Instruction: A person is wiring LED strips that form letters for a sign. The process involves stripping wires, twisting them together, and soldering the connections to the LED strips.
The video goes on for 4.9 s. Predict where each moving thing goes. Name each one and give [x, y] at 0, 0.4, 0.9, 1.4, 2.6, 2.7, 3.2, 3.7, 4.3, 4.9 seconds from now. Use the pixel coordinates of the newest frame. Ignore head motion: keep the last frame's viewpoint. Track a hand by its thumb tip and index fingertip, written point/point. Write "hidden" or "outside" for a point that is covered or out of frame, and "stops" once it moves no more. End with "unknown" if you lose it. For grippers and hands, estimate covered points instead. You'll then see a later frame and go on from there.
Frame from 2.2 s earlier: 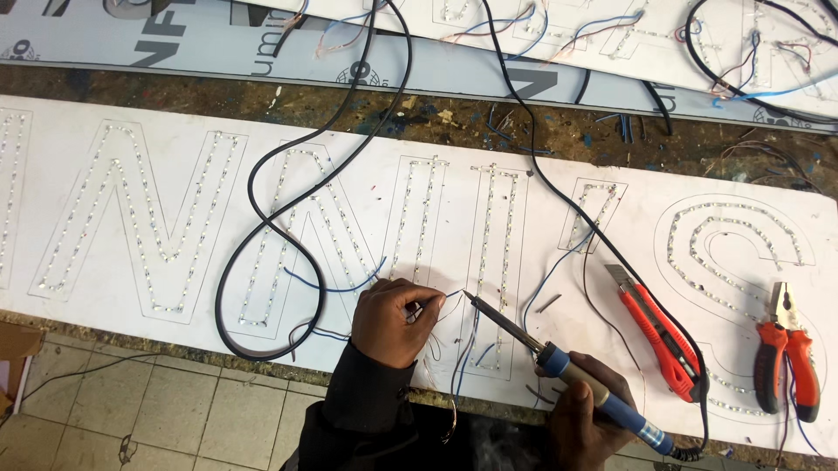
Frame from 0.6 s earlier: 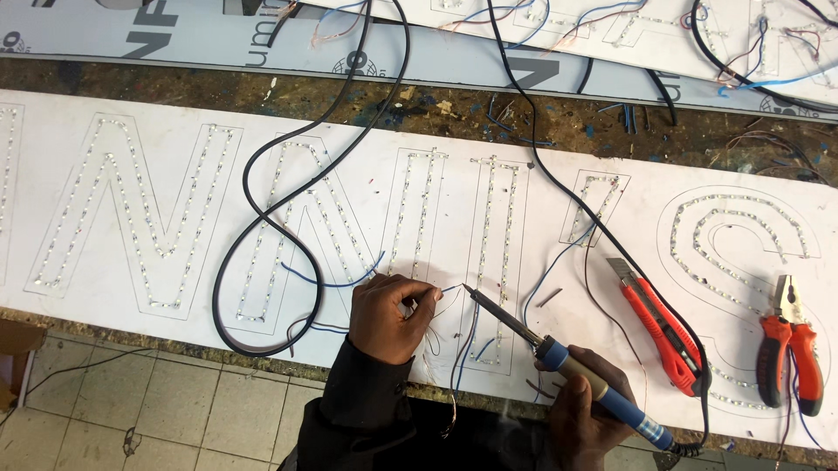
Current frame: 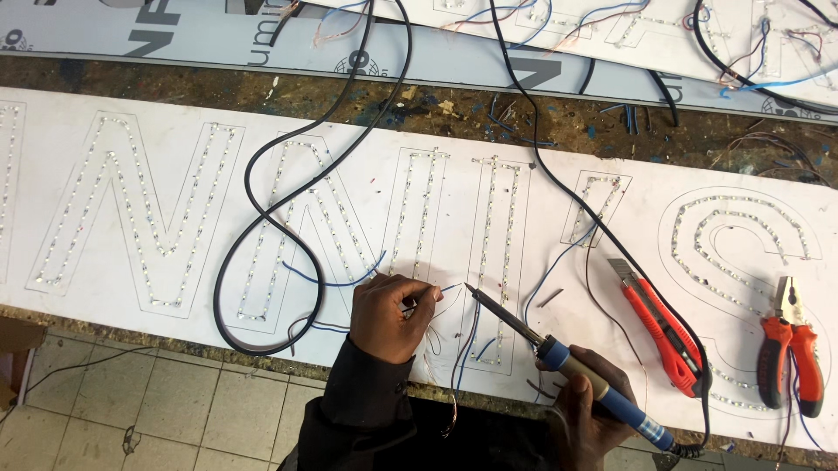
blue-handled soldering iron: [576, 370] [579, 367] [581, 367] [589, 367] [634, 313] [640, 316] [646, 314] [636, 201] [629, 114] [606, 123]
short blue wire: [449, 288] [422, 277] [404, 274] [395, 276] [376, 260] stops
left hand: [436, 291]/[436, 298] [409, 285]/[415, 286] [388, 287]/[396, 283] [383, 289]/[388, 286] [351, 264]/[358, 262] [352, 267]/[360, 262] [354, 268]/[359, 264] [351, 267]/[359, 263] [356, 258]/[363, 259] [355, 259]/[363, 261]
right hand: [577, 376]/[578, 353] [586, 374]/[584, 350] [588, 369]/[583, 346] [599, 370]/[583, 344] [637, 312]/[627, 294] [640, 314]/[631, 296] [650, 300]/[636, 289] unknown

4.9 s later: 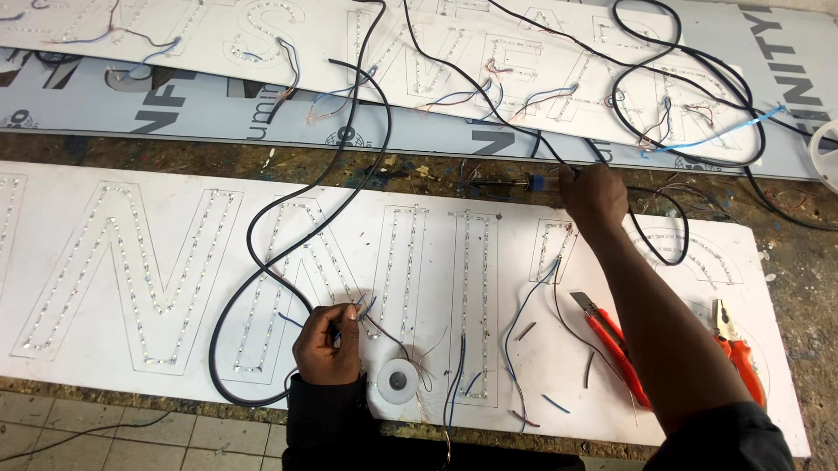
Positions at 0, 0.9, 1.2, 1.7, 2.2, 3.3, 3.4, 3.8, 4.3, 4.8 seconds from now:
blue-handled soldering iron: [553, 183] [555, 187] [555, 187] [556, 184] [490, 190] [497, 156] [476, 166] [500, 145] [511, 188] [509, 188]
right hand: [568, 170]/[576, 191] [514, 322]/[520, 334] [560, 233]/[564, 231] [574, 198]/[568, 183] [495, 194]/[491, 181] [500, 169]/[493, 166] [484, 172]/[475, 172] [504, 157]/[502, 154] [524, 196]/[516, 176] [519, 203]/[515, 174]

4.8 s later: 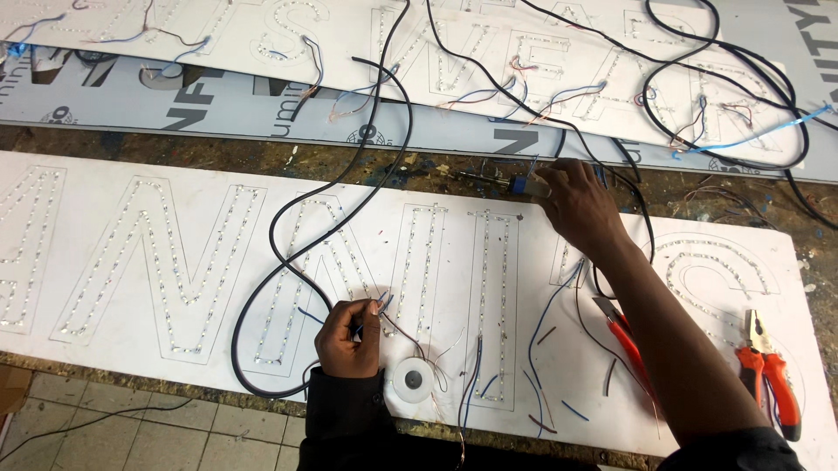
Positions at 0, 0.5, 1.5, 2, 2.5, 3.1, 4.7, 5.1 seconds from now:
white solder spool: [411, 381] [411, 381] [516, 377] outside outside outside outside outside
short blue wire: [386, 302] hidden hidden hidden hidden hidden [374, 335] [373, 329]
short brown wire: [407, 336] [407, 336] hidden hidden [413, 410] [410, 412] [478, 463] [495, 403]
left hand: [369, 303]/[375, 305] [336, 327]/[340, 320] [294, 313]/[294, 307] [310, 302]/[307, 301] [333, 328]/[324, 309] [317, 364]/[311, 356] [371, 357]/[373, 352] [382, 381]/[384, 382]
right hand: [542, 201]/[538, 172] [477, 357]/[486, 330] [499, 388]/[561, 334] outside/[447, 434] outside/[427, 441] outside/[424, 448] outside outside/[565, 440]

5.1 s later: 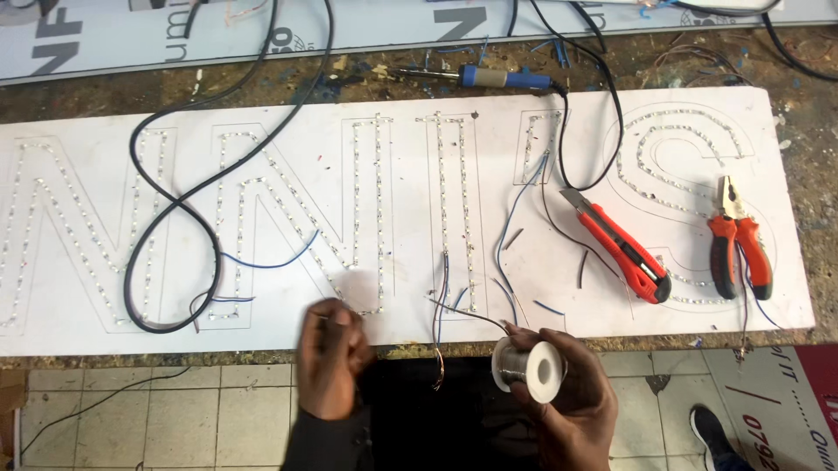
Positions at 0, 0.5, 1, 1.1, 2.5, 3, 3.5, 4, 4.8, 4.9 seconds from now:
blue-handled soldering iron: [486, 77] [486, 77] [486, 77] [486, 77] [485, 63] [503, 88] [496, 94] [502, 99] [525, 91] [525, 91]
white solder spool: [529, 369] [506, 386] [485, 377] [480, 373] hidden hidden hidden hidden hidden hidden
short blue wire: [329, 263] [323, 257] [305, 184] [280, 194] stops
short brown wire: [471, 314] [347, 275] [303, 185] [268, 189] stops
left hand: [348, 314]/[352, 314] [307, 276]/[343, 273] [293, 199]/[291, 166] [291, 219]/[290, 184] [318, 272]/[325, 263] [279, 272]/[282, 235] [328, 265]/[315, 257] [316, 259]/[313, 269] [325, 261]/[322, 277] [322, 262]/[318, 277]
right hand: [517, 390]/[541, 337] [494, 399]/[517, 357] [475, 393]/[491, 348] [469, 380]/[479, 348] [503, 63]/[505, 72] [529, 78]/[510, 107] [523, 74]/[499, 99] [528, 79]/[509, 104] [548, 75]/[535, 109] [548, 75]/[533, 98]

